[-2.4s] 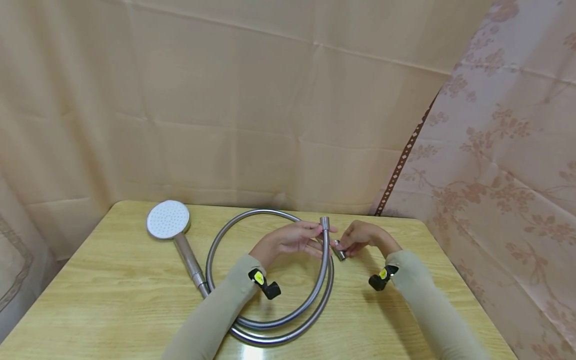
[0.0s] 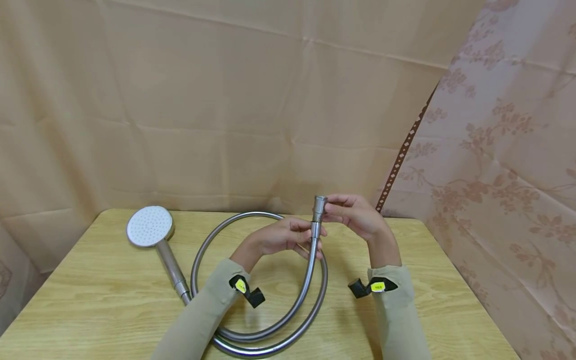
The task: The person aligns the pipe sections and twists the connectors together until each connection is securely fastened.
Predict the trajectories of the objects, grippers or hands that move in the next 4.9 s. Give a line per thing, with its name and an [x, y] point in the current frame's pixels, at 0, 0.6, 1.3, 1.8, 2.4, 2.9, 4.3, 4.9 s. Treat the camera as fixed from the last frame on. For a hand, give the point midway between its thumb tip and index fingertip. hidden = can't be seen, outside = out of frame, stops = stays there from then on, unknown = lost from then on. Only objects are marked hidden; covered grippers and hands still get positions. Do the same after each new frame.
small metal angle valve connector: [320, 207] [319, 211] [318, 212] [319, 213] [320, 216] [320, 217] stops
left hand: [321, 236] [321, 239] [322, 240] [321, 240] [322, 242] [322, 243] [321, 247] [322, 249]

